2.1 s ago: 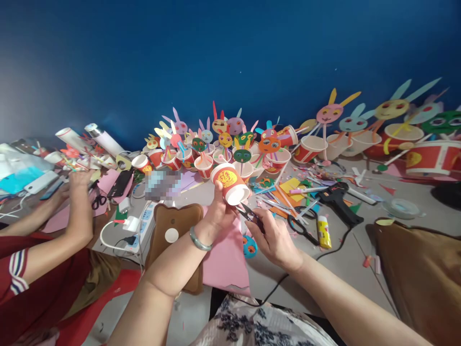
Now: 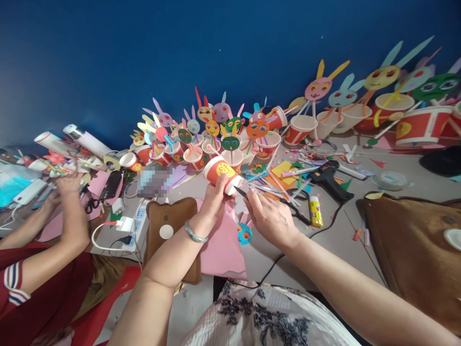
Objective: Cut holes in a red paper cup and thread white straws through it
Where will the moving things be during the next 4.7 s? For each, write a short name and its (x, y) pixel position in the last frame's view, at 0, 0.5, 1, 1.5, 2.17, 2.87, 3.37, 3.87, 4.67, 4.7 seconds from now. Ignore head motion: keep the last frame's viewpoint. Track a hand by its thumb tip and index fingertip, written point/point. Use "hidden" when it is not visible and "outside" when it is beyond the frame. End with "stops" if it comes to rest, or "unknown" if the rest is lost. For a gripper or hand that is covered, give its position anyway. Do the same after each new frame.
left hand: (225, 170)/(234, 184) (228, 171)/(233, 185) (228, 172)/(231, 183) (228, 172)/(229, 184) (228, 173)/(230, 184) (206, 164)/(226, 174) (213, 166)/(234, 180) (221, 169)/(234, 181) (229, 177)/(229, 181) (229, 177)/(229, 182)

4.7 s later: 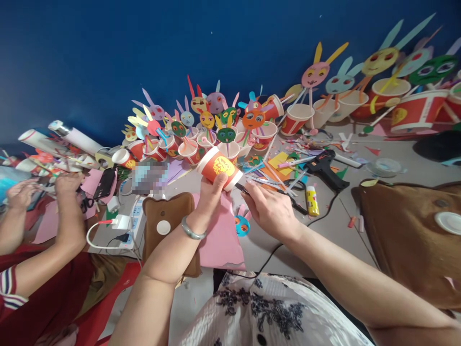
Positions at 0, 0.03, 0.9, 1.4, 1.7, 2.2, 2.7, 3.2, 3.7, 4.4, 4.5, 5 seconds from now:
red paper cup with yellow emblem: (220, 168) (219, 168) (220, 169) (220, 168) (212, 165) (221, 169) (216, 167) (231, 175) (238, 178) (237, 176) (233, 173) (231, 171)
small dark thread snips: (243, 189) (243, 189) (244, 190) (243, 190) (242, 188) (245, 192) (249, 195) (263, 185) (262, 186) (261, 183) (255, 182) (243, 185)
left hand: (225, 170)/(225, 174) (225, 170)/(226, 175) (227, 169)/(226, 176) (227, 170)/(226, 177) (206, 156)/(225, 169) (218, 160)/(230, 178) (224, 164)/(225, 165) (236, 174)/(244, 178) (239, 178)/(245, 171) (240, 188)/(235, 167) (239, 185)/(232, 166) (236, 181)/(225, 162)
right hand: (242, 194)/(242, 194) (243, 194)/(243, 194) (242, 192)/(244, 195) (242, 194)/(244, 193) (244, 193)/(245, 194) (244, 196)/(246, 188) (245, 200)/(247, 198) (245, 187)/(261, 190) (245, 189)/(258, 181) (246, 186)/(257, 181) (247, 187)/(254, 184) (244, 189)/(245, 196)

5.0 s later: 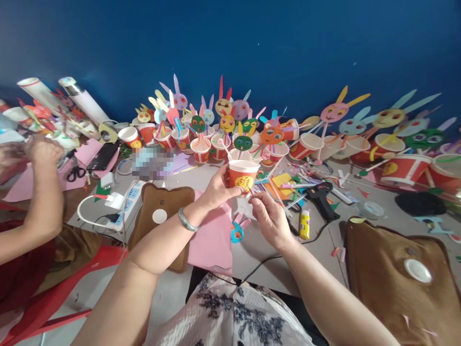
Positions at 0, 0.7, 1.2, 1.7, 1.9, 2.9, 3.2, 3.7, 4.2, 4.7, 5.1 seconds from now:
left hand: (248, 188)/(238, 167) (246, 190)/(245, 171) (247, 188)/(240, 167) (251, 193)/(243, 168) (252, 194)/(244, 169) (250, 193)/(243, 169) (250, 194)/(243, 168) (250, 193)/(243, 169) (256, 196)/(244, 172) (254, 195)/(243, 169) (255, 198)/(243, 158)

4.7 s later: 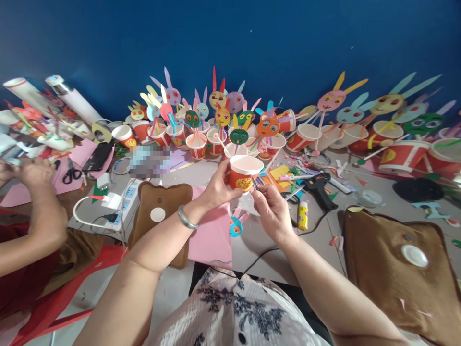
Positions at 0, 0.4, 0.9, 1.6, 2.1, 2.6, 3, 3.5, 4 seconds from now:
left hand: (251, 189)/(239, 163) (252, 192)/(239, 152) (252, 192)/(236, 164) (250, 188)/(238, 172) (248, 181)/(240, 174) (246, 179)/(238, 179) (239, 178)/(238, 179) stops

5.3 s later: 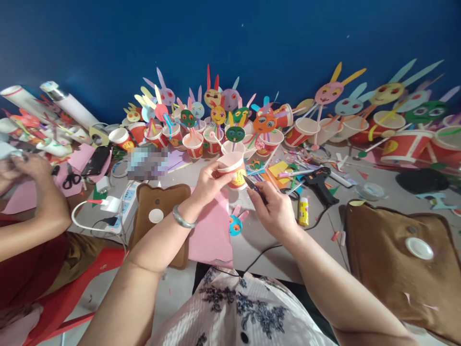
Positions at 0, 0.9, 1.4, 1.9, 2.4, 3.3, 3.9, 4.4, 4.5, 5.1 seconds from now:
red paper cup with yellow emblem: (233, 171) (235, 171) (234, 166) (235, 168) (234, 167) (236, 168) (238, 166) (226, 163) (228, 167) (249, 176)
small dark thread snips: (253, 186) (252, 186) (251, 186) (253, 187) (252, 186) (253, 187) (253, 187) (256, 186) (263, 181) (273, 188)
left hand: (237, 172)/(228, 175) (243, 179)/(235, 178) (238, 177)/(234, 179) (242, 179)/(235, 179) (241, 179)/(235, 178) (240, 179)/(238, 180) (244, 181)/(228, 152) (229, 167)/(217, 147) (225, 167)/(223, 151) (244, 179)/(245, 163)
right hand: (249, 190)/(250, 191) (248, 190)/(249, 189) (248, 189)/(251, 197) (248, 191)/(252, 194) (249, 190)/(252, 193) (248, 188)/(251, 192) (249, 188)/(252, 194) (253, 185)/(256, 192) (258, 182)/(261, 192) (248, 188)/(260, 183)

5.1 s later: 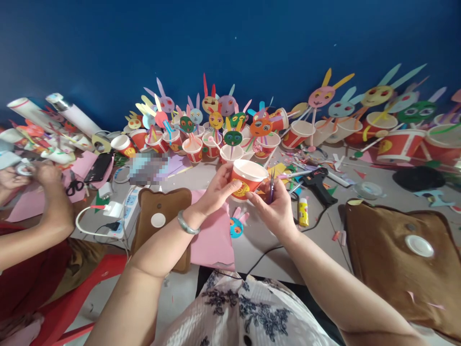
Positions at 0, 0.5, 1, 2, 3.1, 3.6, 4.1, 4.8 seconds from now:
small dark thread snips: (271, 189) (270, 189) (261, 190) (369, 247) (300, 218) (282, 188) stops
brown hot water bag with white cap: (405, 262) (405, 262) (405, 262) (413, 270) (381, 275) (379, 260) stops
left hand: (242, 181)/(243, 166) (238, 184)/(245, 172) (248, 189)/(235, 164) (246, 186)/(234, 167) (237, 173)/(234, 169) (248, 195)/(247, 178) (252, 200)/(247, 178) (250, 189)/(241, 174)
right hand: (246, 190)/(259, 185) (243, 191)/(264, 191) (246, 194)/(258, 193) (350, 247)/(375, 256) (290, 220)/(306, 228) (268, 188)/(259, 180) (267, 191)/(262, 186) (267, 190)/(262, 189)

